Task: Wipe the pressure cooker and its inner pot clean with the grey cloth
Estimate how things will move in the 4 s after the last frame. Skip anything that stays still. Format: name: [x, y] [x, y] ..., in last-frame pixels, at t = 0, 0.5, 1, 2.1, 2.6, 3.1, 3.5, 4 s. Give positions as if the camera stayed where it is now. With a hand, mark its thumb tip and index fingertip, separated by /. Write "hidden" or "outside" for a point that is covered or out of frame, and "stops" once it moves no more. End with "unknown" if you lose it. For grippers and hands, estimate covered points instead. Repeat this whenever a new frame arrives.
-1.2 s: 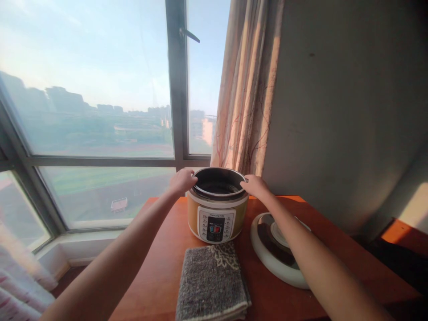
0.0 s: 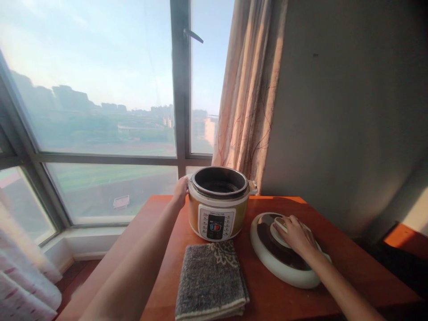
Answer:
white and brown cooker lid: [288, 247] [292, 248] [296, 209] [217, 180] stops
right hand: [277, 224]/[281, 221] [289, 221]/[289, 220] [303, 185]/[303, 181] [213, 162]/[220, 163] stops

